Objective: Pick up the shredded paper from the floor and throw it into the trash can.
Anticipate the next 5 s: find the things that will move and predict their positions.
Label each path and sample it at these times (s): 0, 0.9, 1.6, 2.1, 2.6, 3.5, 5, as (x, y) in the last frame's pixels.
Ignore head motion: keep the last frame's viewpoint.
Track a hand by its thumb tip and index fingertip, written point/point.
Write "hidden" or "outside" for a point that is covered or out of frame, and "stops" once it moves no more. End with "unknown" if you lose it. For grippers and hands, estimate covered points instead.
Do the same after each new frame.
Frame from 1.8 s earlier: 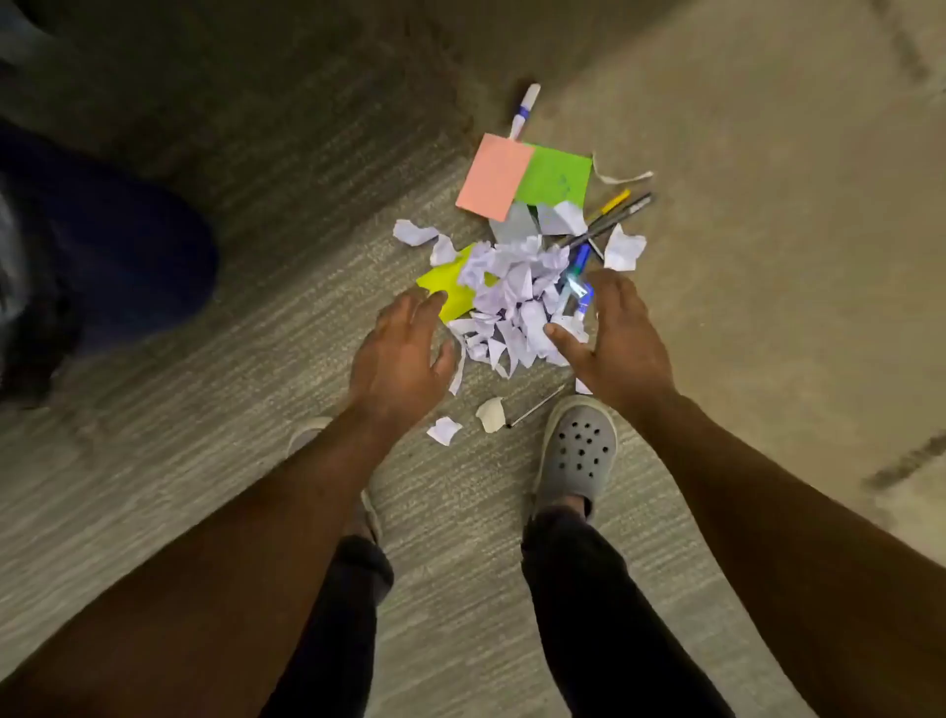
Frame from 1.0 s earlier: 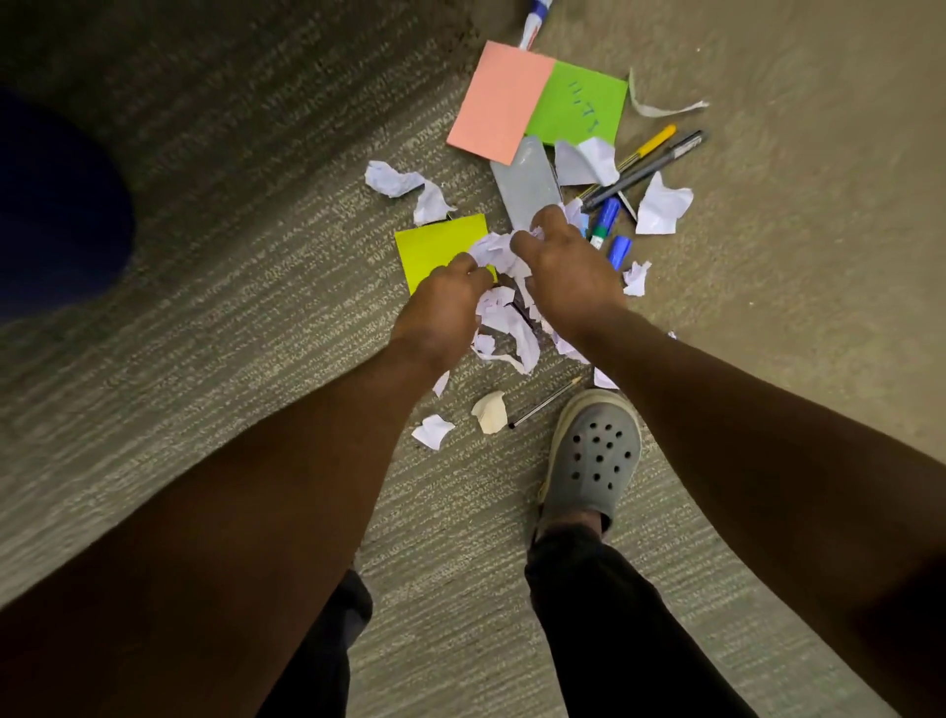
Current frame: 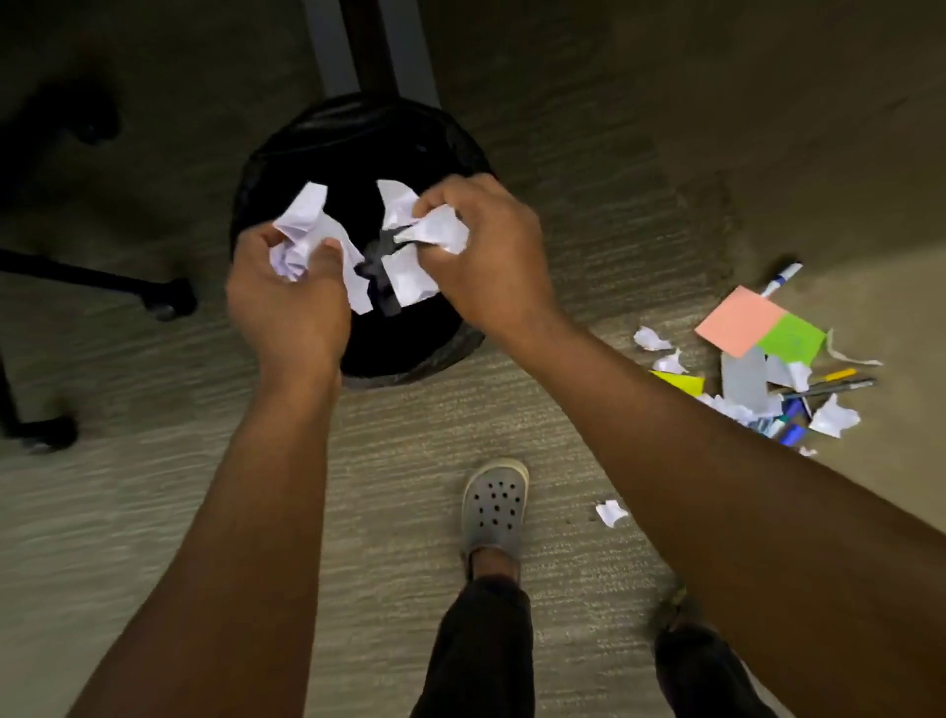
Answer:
handful of white paper scraps: (659, 349) (659, 349) (675, 371) (725, 409) (716, 427) (543, 301) hidden
handful of white paper scraps: hidden (779, 465) (764, 492) (765, 442) (749, 429) (653, 279) hidden
left hand: (327, 237)/(300, 227) (640, 405)/(641, 384) (668, 360)/(666, 353) (721, 409)/(709, 394) (702, 413)/(707, 405) (548, 299)/(540, 296) (692, 497)/(686, 447)
right hand: (430, 249)/(419, 214) (705, 486)/(717, 461) (712, 486)/(708, 461) (732, 432)/(772, 412) (749, 435)/(757, 419) (619, 280)/(618, 296) (725, 517)/(751, 484)

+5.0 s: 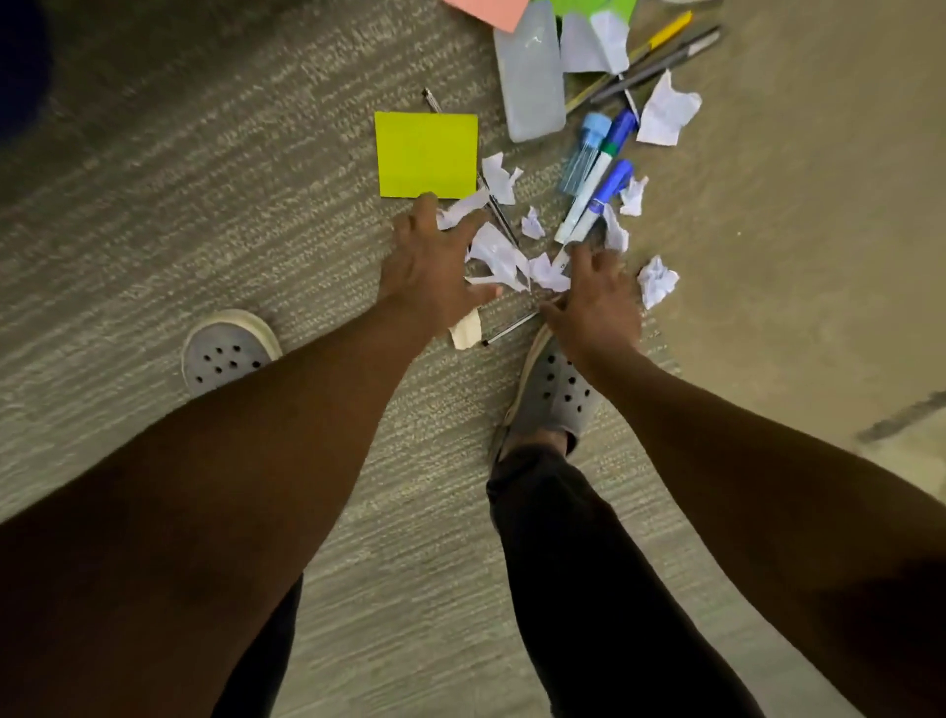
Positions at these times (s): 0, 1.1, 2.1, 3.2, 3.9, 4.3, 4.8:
handful of white paper scraps: (488, 252) outside hidden hidden hidden hidden hidden
handful of white paper scraps: (551, 272) (350, 68) hidden hidden hidden hidden hidden
handful of white paper scraps: (501, 179) (501, 179) (501, 179) (521, 284) (507, 279) (510, 272) (425, 243)
handful of white paper scraps: (656, 281) (656, 281) (656, 281) (613, 233) (653, 117) (641, 172) (538, 241)
left hand: (495, 288)/(477, 218) (34, 45)/outside outside (521, 234)/(537, 213) (495, 287)/(503, 265) (495, 307)/(522, 292) (423, 263)/(426, 258)
right hand: (545, 303)/(571, 248) (337, 95)/(323, 49) outside (618, 237)/(627, 217) (675, 145)/(675, 122) (658, 192)/(664, 186) (561, 248)/(557, 205)

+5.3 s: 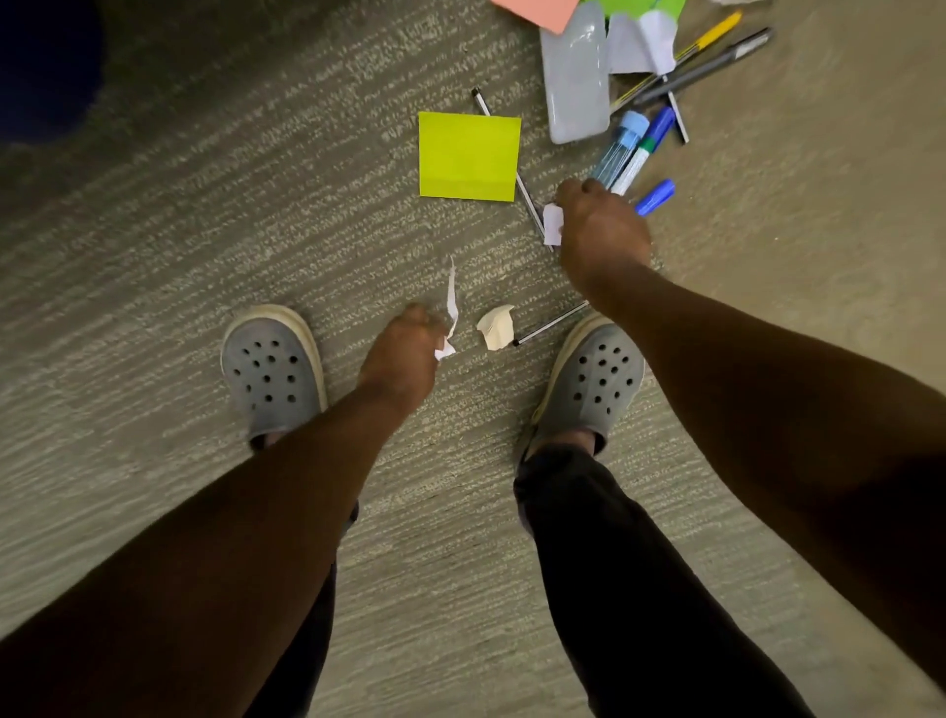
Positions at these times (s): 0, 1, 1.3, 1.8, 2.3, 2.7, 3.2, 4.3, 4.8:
handful of white paper scraps: (641, 41) (641, 41) (641, 41) (641, 41) (641, 41) (626, 58) (732, 25) outside outside
left hand: (427, 350)/(445, 326) outside unknown
right hand: (588, 227)/(575, 197) (181, 58)/(190, 42) unknown

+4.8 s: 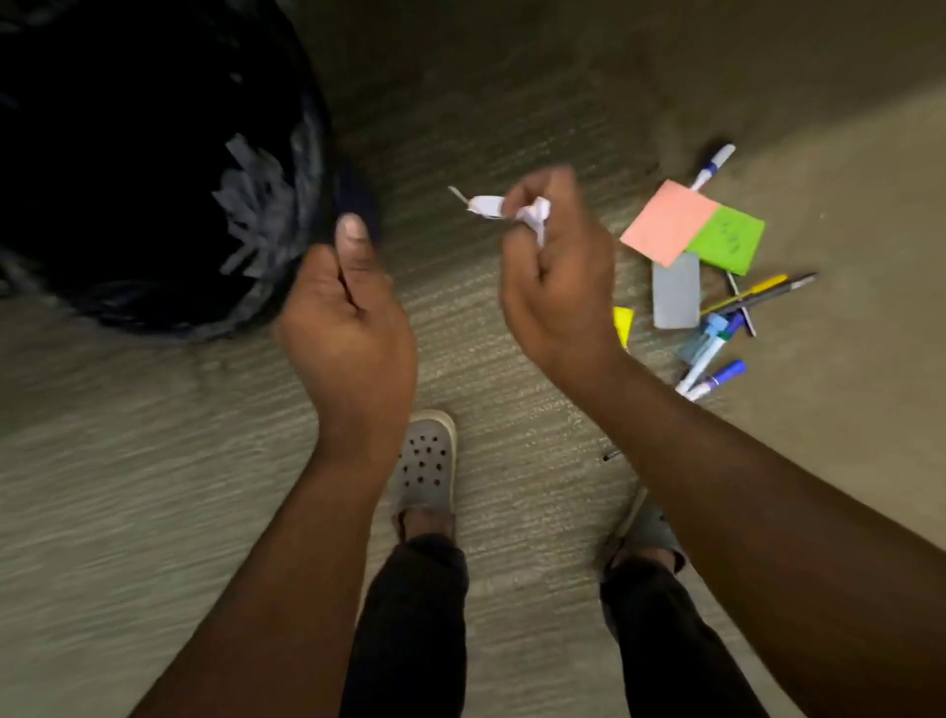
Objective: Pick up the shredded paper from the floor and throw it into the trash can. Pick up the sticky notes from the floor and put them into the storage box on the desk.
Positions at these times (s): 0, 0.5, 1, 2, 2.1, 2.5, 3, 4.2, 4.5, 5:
yellow sticky note pad: (622, 326) (622, 326) (622, 326) (631, 307) (642, 282) hidden hidden hidden hidden hidden
handful of white paper scraps: (510, 210) (96, 153) hidden hidden hidden hidden hidden hidden hidden hidden
left hand: (341, 228)/(373, 295) (2, 166)/(99, 186) (476, 358)/(476, 345) (621, 305)/(615, 293) (637, 266)/(636, 257) unknown
right hand: (524, 225)/(512, 212) (87, 198)/(86, 92) (574, 361)/(565, 339) (714, 255)/(751, 213) (713, 254)/(745, 223) unknown

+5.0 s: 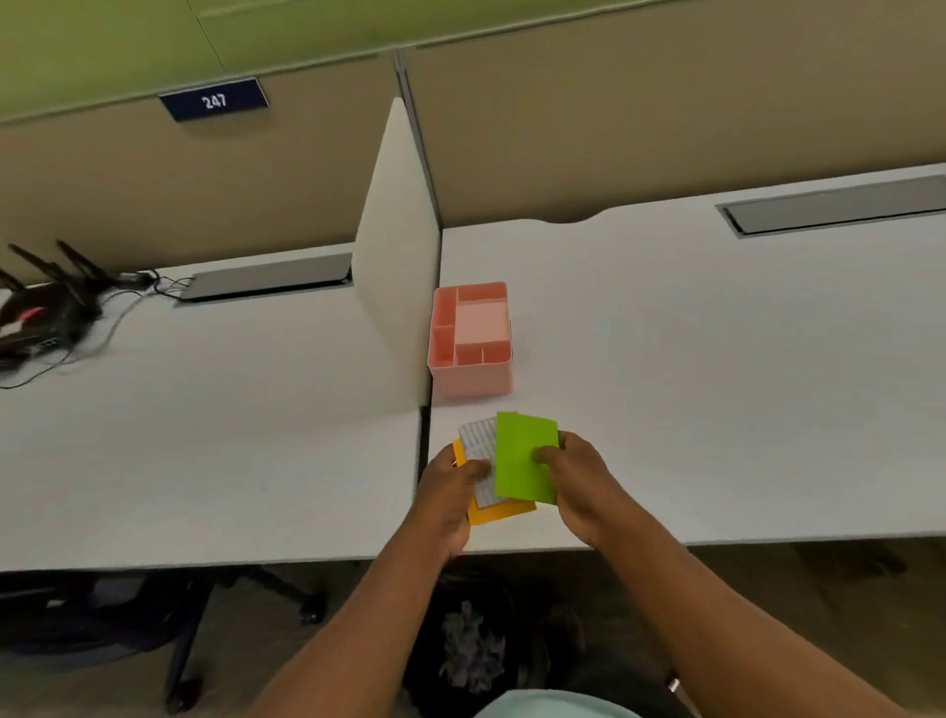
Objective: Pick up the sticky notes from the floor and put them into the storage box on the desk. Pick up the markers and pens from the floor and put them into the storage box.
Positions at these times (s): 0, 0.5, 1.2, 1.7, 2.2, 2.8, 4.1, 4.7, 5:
yellow sticky note pad: (485, 477) (493, 394) (477, 319) (478, 230) (471, 275) (482, 292) (482, 292) hidden hidden
pink sticky note pad: (482, 452) (492, 388) (478, 323) (478, 231) (471, 275) (482, 292) (482, 292) hidden hidden
green sticky note pad: (526, 457) (496, 406) (482, 338) (482, 252) (473, 285) (481, 296) (481, 296) hidden hidden
left hand: (493, 469)/(496, 442) (498, 424)/(494, 398) (469, 350)/(465, 329) (474, 343)/(448, 326) (476, 344)/(443, 330) (483, 344)/(448, 323) outside/(571, 717) outside outside
right hand: (538, 455)/(529, 440) (511, 416)/(507, 396) (491, 333)/(488, 296) (495, 247)/(484, 229) (489, 279)/(480, 268) (509, 312)/(520, 298) outside outside outside

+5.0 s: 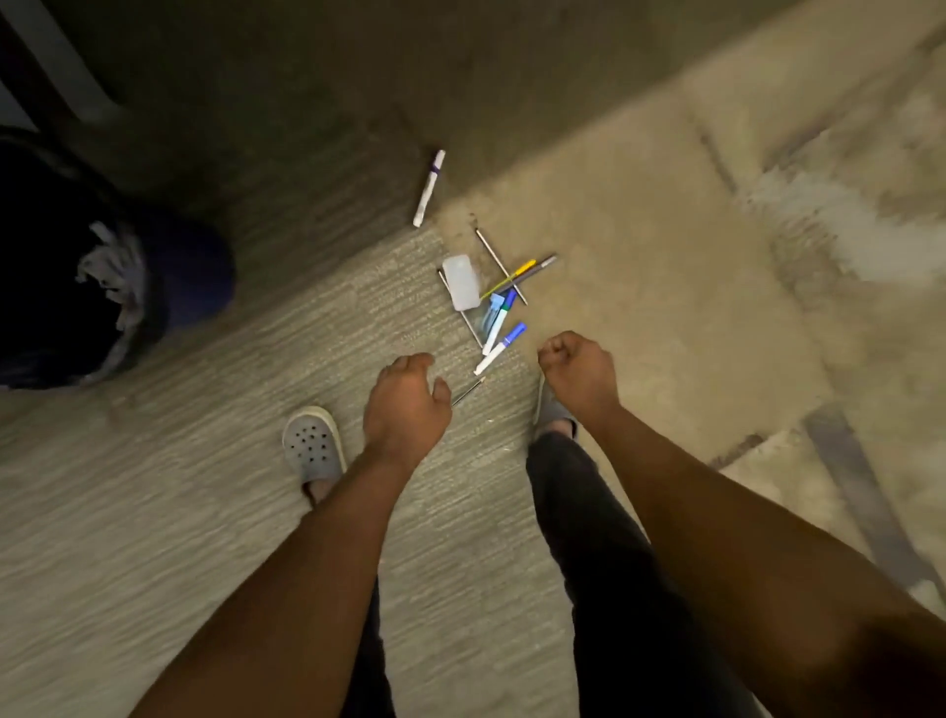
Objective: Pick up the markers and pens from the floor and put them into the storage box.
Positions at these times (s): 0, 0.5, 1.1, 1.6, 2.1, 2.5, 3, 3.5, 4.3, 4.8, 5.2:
blue-capped marker with green band: (498, 321) (498, 321) (503, 299) (394, 266) (354, 300) (384, 324) (404, 322) (402, 312) (272, 309) hidden hidden
white marker with blue cap: (500, 348) (500, 348) (504, 318) (406, 278) (384, 331) (405, 343) (419, 338) (417, 331) (316, 323) hidden hidden
white marker with blue band: (429, 188) (429, 188) (429, 188) (427, 188) (399, 272) (402, 347) (417, 341) (415, 332) (313, 351) hidden hidden
yellow pen: (508, 278) (508, 278) (508, 278) (508, 278) (508, 278) (508, 278) (508, 278) (503, 274) (409, 318) hidden hidden
dark grey pen: (522, 277) (522, 277) (522, 277) (522, 277) (522, 277) (522, 277) (522, 277) (516, 250) (403, 279) hidden hidden
left hand: (439, 381)/(427, 358) (495, 338)/(495, 338) (499, 332)/(498, 313) (406, 275)/(407, 284) (380, 289)/(382, 307) (409, 320)/(402, 339) (431, 317)/(421, 331) (429, 306)/(418, 321) (317, 300)/(319, 336) unknown
right hand: (544, 352)/(541, 358) (508, 341)/(508, 351) (512, 322)/(501, 329) (420, 205)/(421, 182) (396, 289)/(405, 270) (443, 332)/(449, 343) (521, 252)/(540, 268) (502, 252)/(511, 262) (403, 279)/(390, 269) unknown

